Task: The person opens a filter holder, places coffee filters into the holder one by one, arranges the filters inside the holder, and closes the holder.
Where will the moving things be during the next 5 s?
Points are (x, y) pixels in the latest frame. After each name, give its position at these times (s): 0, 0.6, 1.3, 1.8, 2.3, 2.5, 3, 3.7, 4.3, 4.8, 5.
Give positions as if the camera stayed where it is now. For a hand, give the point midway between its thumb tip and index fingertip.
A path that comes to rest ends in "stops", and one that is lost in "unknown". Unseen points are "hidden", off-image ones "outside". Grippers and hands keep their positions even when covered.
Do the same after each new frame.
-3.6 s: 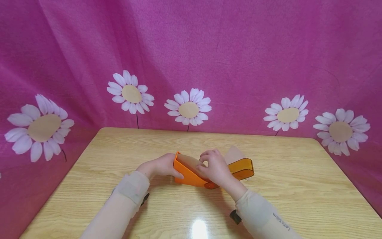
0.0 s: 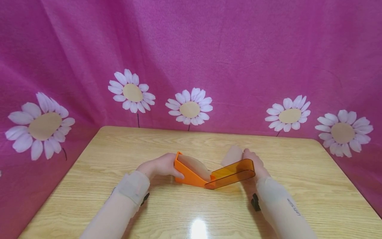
brown paper coffee filter: hidden hidden (235, 151) (237, 144) (236, 137) (235, 134) (230, 132) (217, 137) (208, 146) (200, 158) (199, 160)

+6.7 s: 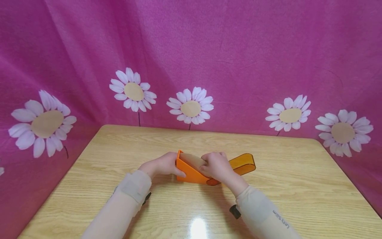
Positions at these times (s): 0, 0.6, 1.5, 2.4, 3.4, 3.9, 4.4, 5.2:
right hand: (206, 165) (203, 167) (208, 158) (238, 165) (229, 157) (220, 154) (213, 156) (203, 157)

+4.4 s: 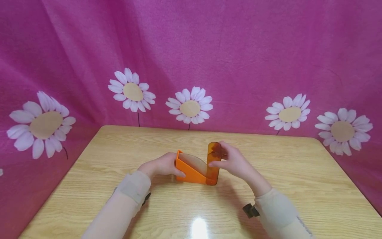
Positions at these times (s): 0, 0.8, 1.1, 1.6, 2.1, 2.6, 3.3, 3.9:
orange filter holder with translucent lid: (196, 174) (195, 172) (195, 171) (193, 170) (192, 169) (191, 169) (193, 167) (202, 159)
right hand: (212, 156) (202, 157) (199, 157) (194, 159) (193, 159) (191, 160) (195, 158) (205, 151)

